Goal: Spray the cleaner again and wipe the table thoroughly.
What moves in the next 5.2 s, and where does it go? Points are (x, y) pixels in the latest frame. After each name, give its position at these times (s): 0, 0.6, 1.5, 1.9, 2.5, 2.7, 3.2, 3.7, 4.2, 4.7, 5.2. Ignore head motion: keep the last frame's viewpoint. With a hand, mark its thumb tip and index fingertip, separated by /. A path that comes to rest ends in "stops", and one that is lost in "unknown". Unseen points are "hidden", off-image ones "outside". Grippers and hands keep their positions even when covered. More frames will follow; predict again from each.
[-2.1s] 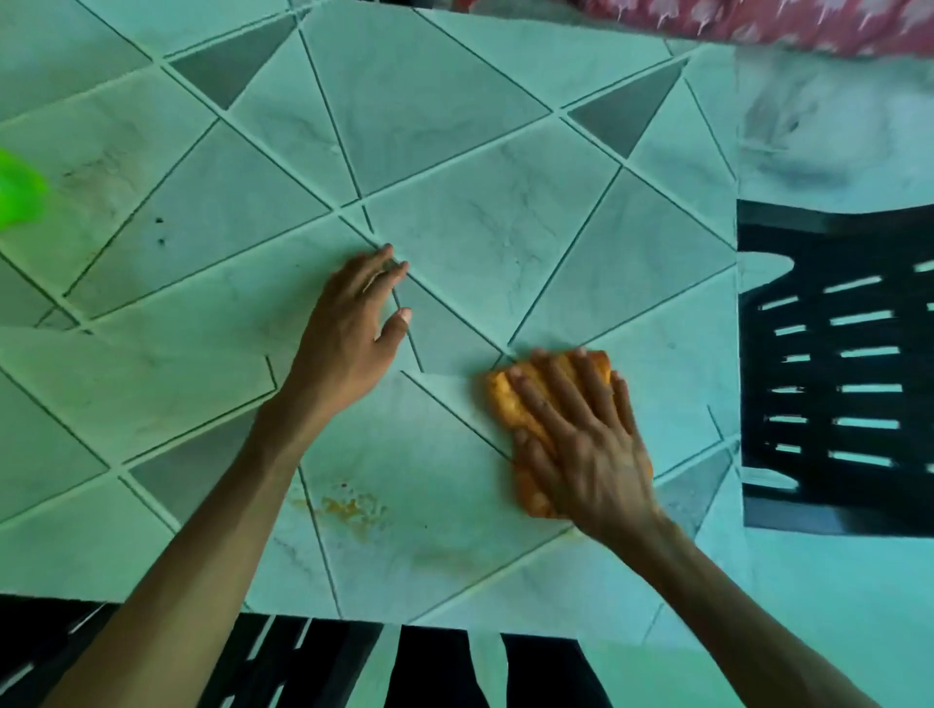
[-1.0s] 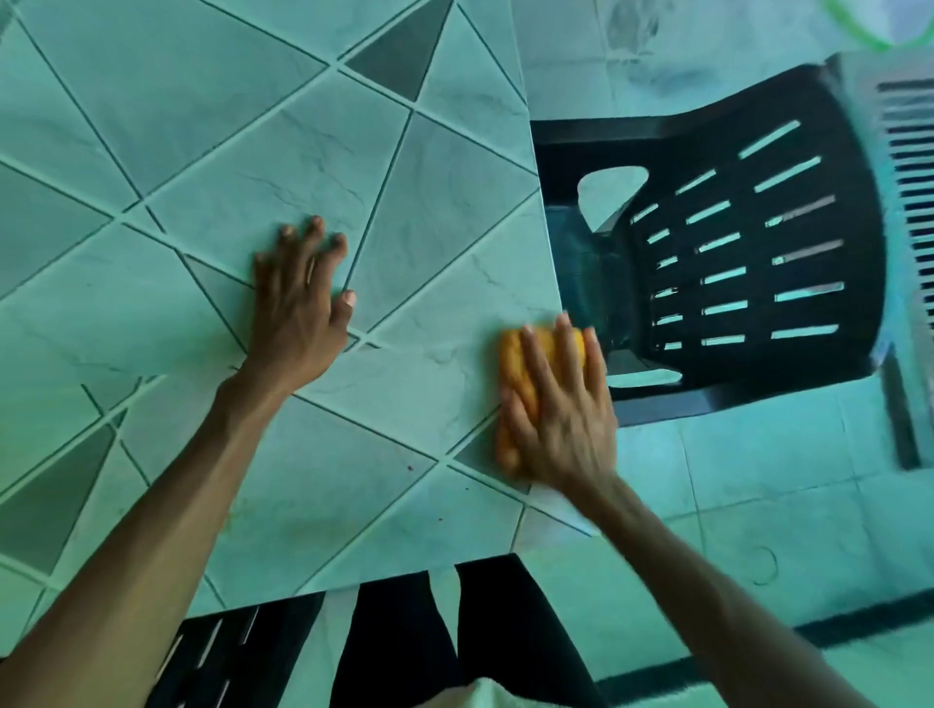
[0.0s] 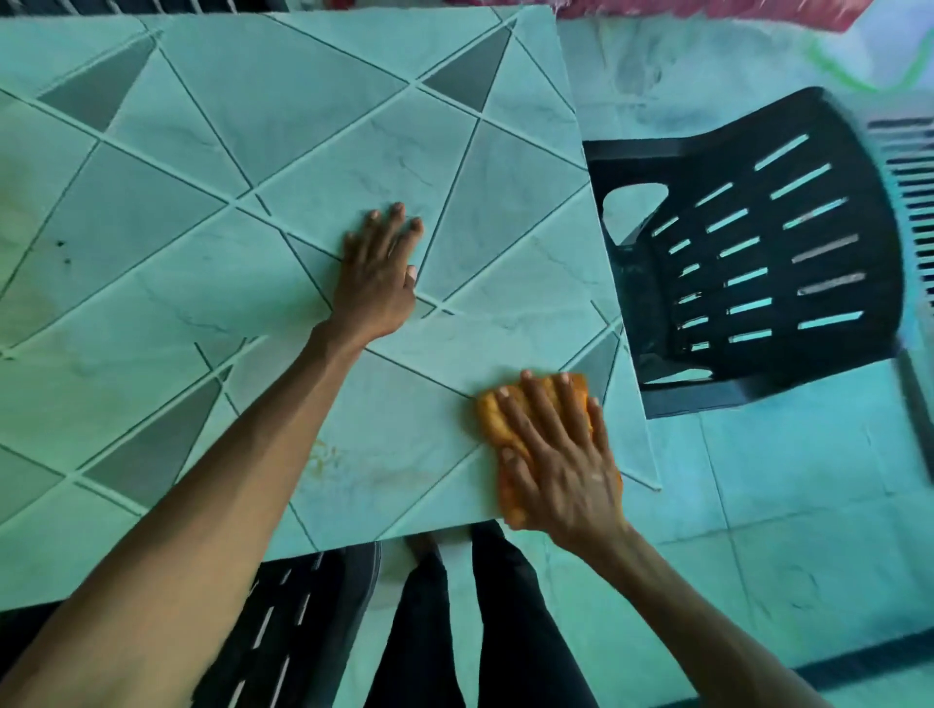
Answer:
orange cleaning cloth: (547, 444) (608, 462) (470, 475) (414, 412) (284, 434) (372, 500) (309, 533) (270, 530) (177, 536) (100, 563) (105, 523)
left hand: (407, 272)/(414, 221) (438, 315)/(420, 260) (337, 366)/(311, 300) (252, 406)/(232, 343) (143, 396)/(168, 349) (150, 394)/(173, 349) (140, 391)/(173, 344) (95, 399)/(101, 358) (37, 422)/(63, 376) (7, 419)/(53, 372) (3, 404)/(3, 361)
right hand: (511, 452)/(510, 393) (580, 451)/(590, 398) (426, 484)/(417, 426) (367, 406)/(380, 350) (237, 431)/(238, 373) (343, 500)/(341, 447) (276, 545)/(269, 486) (229, 543)/(216, 484) (133, 543)/(125, 483) (62, 565)/(47, 502) (64, 521)/(59, 455)

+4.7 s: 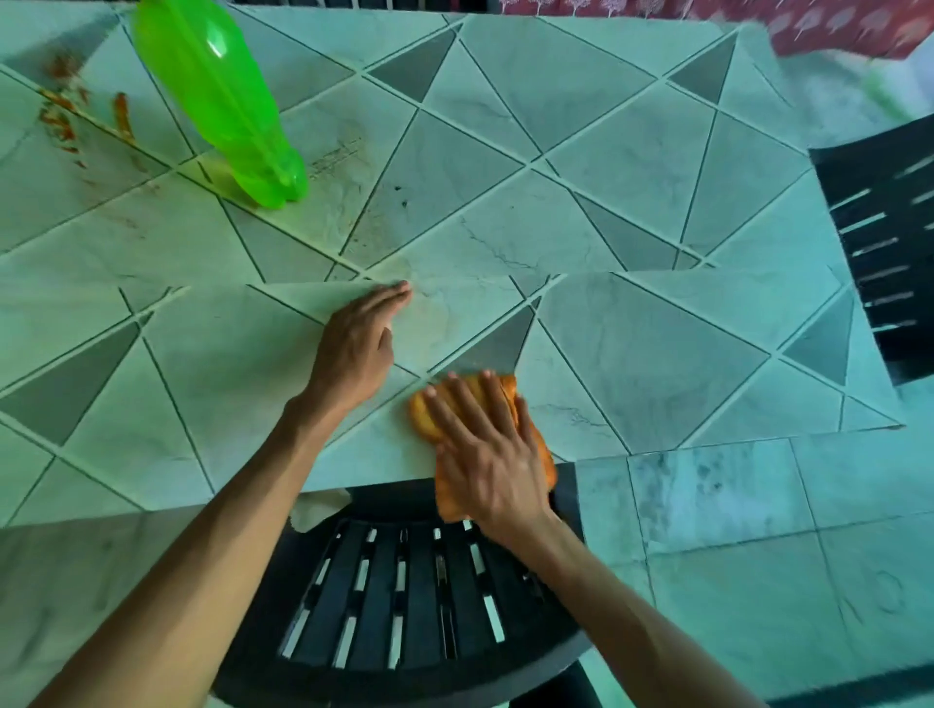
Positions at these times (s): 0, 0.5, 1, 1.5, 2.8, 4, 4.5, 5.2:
orange cleaning cloth: (482, 442) (477, 411) (460, 213) (473, 372) (575, 378) (500, 432) (504, 405) (312, 405)
left hand: (377, 325)/(406, 290) (370, 313)/(371, 278) (351, 310)/(370, 272) (352, 316)/(370, 275) (351, 348)/(345, 306) (333, 380)/(337, 335) (329, 373)/(338, 329) (244, 321)/(273, 332)
right hand: (443, 444)/(439, 388) (436, 410)/(440, 352) (424, 199)/(435, 162) (437, 381)/(433, 321) (549, 359)/(561, 319) (470, 416)/(471, 369) (477, 376)/(476, 338) (384, 373)/(325, 366)

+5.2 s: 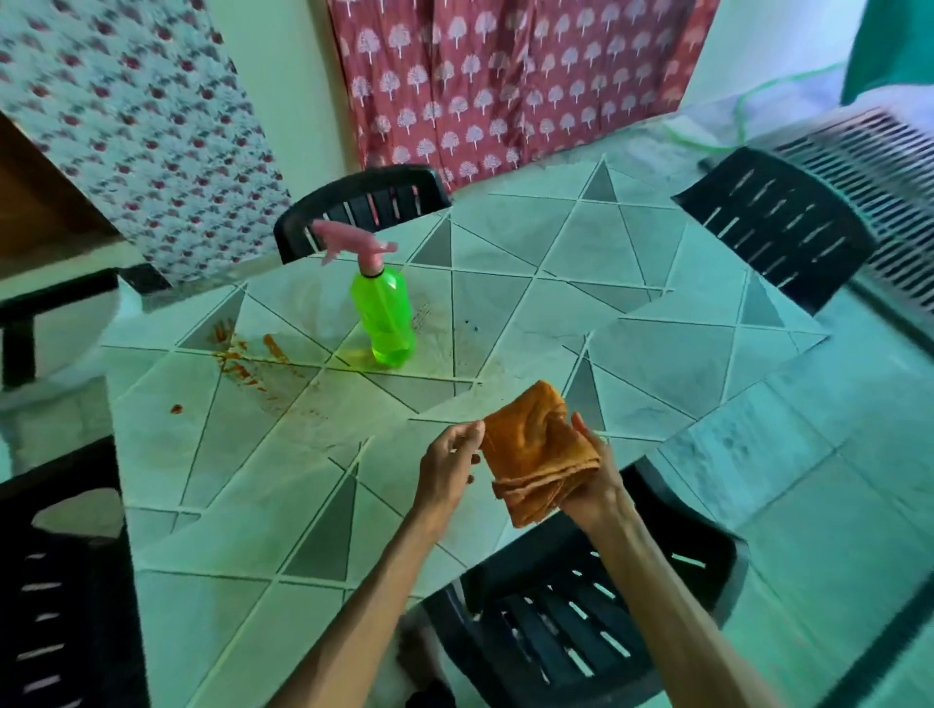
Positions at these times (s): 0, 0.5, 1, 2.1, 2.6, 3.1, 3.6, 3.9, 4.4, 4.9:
orange cleaning cloth: (537, 451) (549, 441) (597, 413) (619, 404) stops
green spray bottle with pink trigger: (382, 304) (382, 304) (382, 304) (381, 304) (354, 298) (390, 345) (405, 381) (377, 381) (282, 434) (226, 497)
left hand: (478, 421)/(481, 426) (510, 396)/(506, 399) (579, 380)/(562, 362) (329, 419)/(309, 383) (323, 432)/(304, 396) (347, 373)/(325, 335) (344, 362)/(326, 330) (305, 348)/(288, 332) (197, 396)/(163, 373) (165, 453)/(121, 434)
right hand: (568, 415)/(530, 428) (565, 458)/(557, 415) (620, 409)/(625, 399) (356, 287)/(394, 239) (302, 224)/(301, 212) (368, 243)/(366, 249) (398, 281)/(393, 271) (361, 285)/(357, 281) (235, 329)/(228, 320) (136, 389)/(126, 386)

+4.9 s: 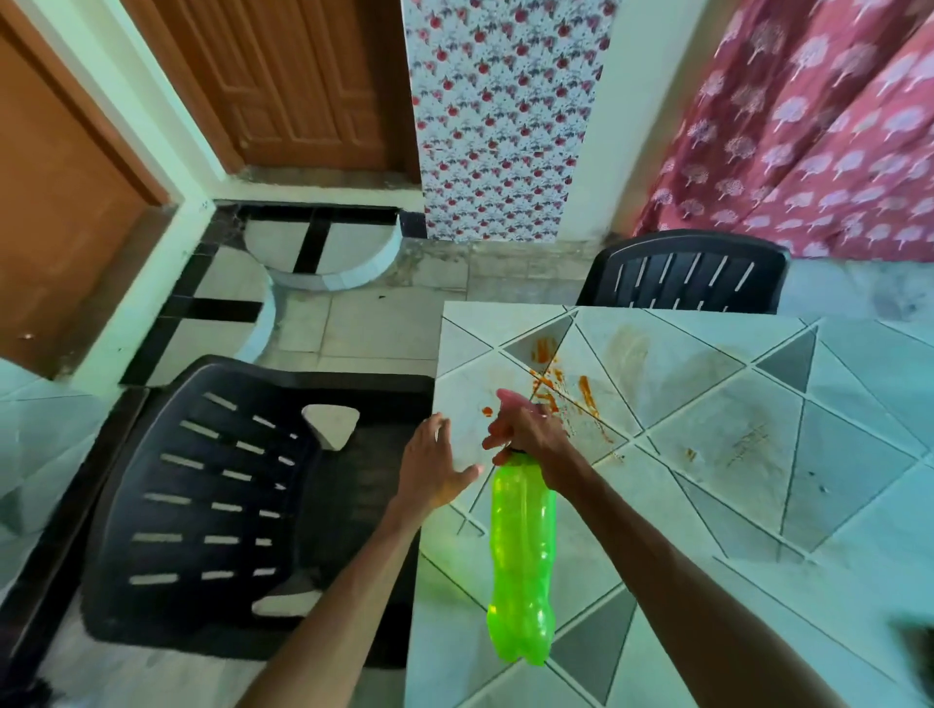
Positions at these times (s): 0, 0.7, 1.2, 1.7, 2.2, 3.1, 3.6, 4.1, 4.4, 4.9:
green spray bottle with pink trigger: (522, 543) (596, 592) (715, 634) outside outside outside outside outside outside outside
left hand: (483, 464)/(444, 418) (538, 501)/(497, 445) (629, 526)/(592, 452) (653, 548)/(607, 469) (578, 551)/(526, 479) (511, 585)/(464, 526) (583, 653)/(537, 572) outside/(636, 616) outside/(640, 642) outside/(562, 656)
right hand: (509, 409)/(495, 397) (597, 467)/(580, 464) (764, 515)/(754, 506) (848, 600)/(832, 584) (694, 588)/(672, 564) (552, 592)/(541, 594) (674, 691)/(642, 665) outside outside outside

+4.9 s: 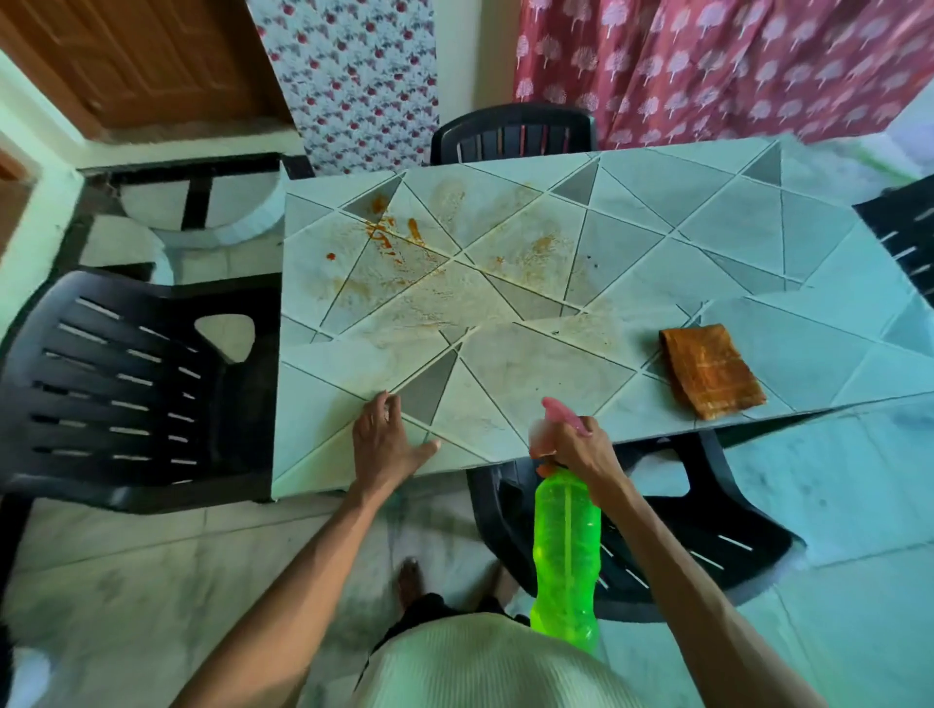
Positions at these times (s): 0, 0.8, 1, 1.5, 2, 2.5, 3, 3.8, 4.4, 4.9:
green spray bottle with pink trigger: (566, 543) (434, 583) (427, 602) (431, 611) (399, 576) (419, 572) (497, 624) (663, 630) (575, 570) (581, 564)
left hand: (440, 444)/(394, 398) (331, 482)/(274, 444) (328, 485)/(273, 444) (349, 483)/(276, 435) (341, 488)/(258, 440) (349, 480)/(300, 421) (393, 484)/(371, 414) (490, 469)/(467, 404) (445, 467)/(386, 404) (444, 446)/(390, 378)
right hand: (552, 431)/(541, 412) (376, 481)/(366, 496) (357, 499)/(340, 491) (379, 497)/(367, 497) (356, 477)/(344, 465) (381, 468)/(377, 455) (463, 509)/(456, 490) (639, 505)/(633, 489) (522, 464)/(505, 467) (514, 464)/(492, 465)

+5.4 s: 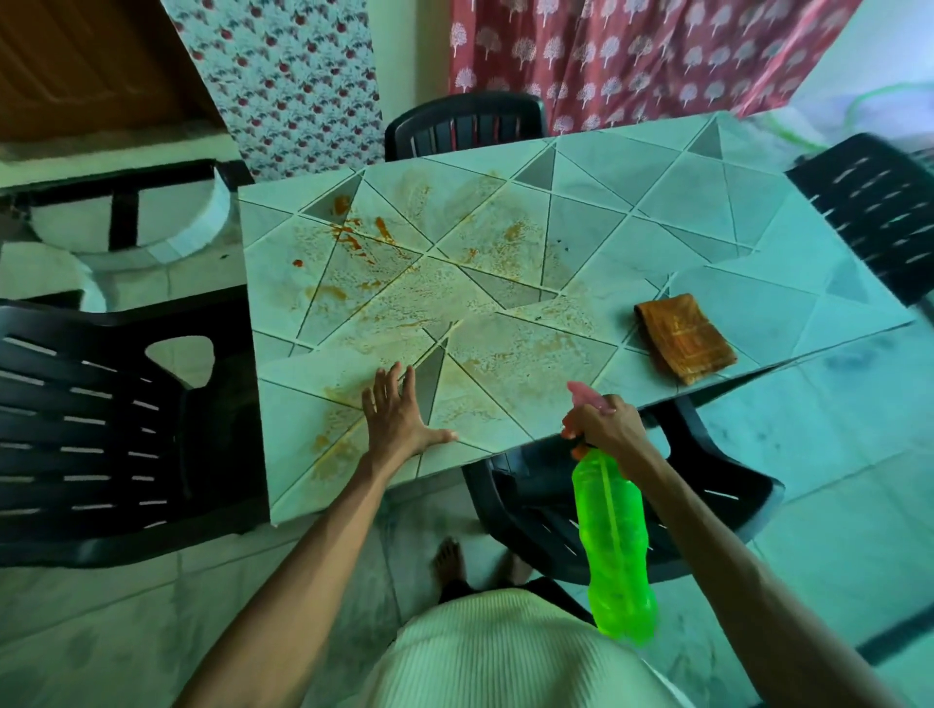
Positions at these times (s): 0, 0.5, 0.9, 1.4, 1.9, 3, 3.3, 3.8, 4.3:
green spray bottle with pink trigger: (611, 528) (572, 509) (550, 501) (532, 487) (614, 450) (757, 371) (872, 293) (929, 228) (924, 228)
left hand: (458, 436)/(408, 366) (456, 421)/(408, 355) (452, 415)/(402, 352) (456, 433)/(389, 382) (484, 446)/(426, 387) (623, 347)/(607, 325) (718, 317)/(705, 303) (765, 336)/(739, 296) (767, 336)/(743, 294)
right hand: (574, 425)/(575, 407) (535, 402)/(527, 398) (516, 389)/(515, 400) (453, 402)/(455, 418) (568, 358)/(567, 363) (765, 288)/(739, 287) (883, 234)/(864, 215) outside/(927, 159) (922, 198)/(924, 174)

